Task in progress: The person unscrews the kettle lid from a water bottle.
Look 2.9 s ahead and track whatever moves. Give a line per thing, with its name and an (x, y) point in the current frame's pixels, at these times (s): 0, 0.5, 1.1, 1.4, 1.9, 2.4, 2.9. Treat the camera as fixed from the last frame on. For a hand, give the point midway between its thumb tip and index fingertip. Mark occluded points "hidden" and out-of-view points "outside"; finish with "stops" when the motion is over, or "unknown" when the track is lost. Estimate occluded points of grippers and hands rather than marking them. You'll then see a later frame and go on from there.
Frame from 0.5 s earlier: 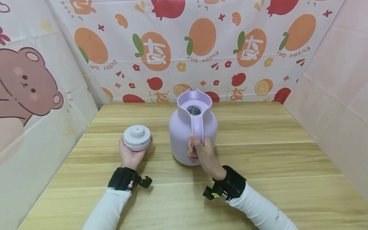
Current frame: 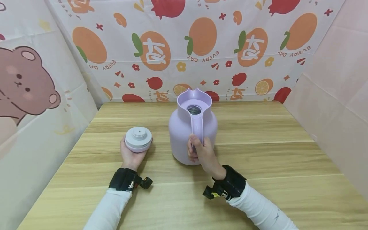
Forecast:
left hand: (120, 131) (118, 134) (119, 136) (117, 137) stops

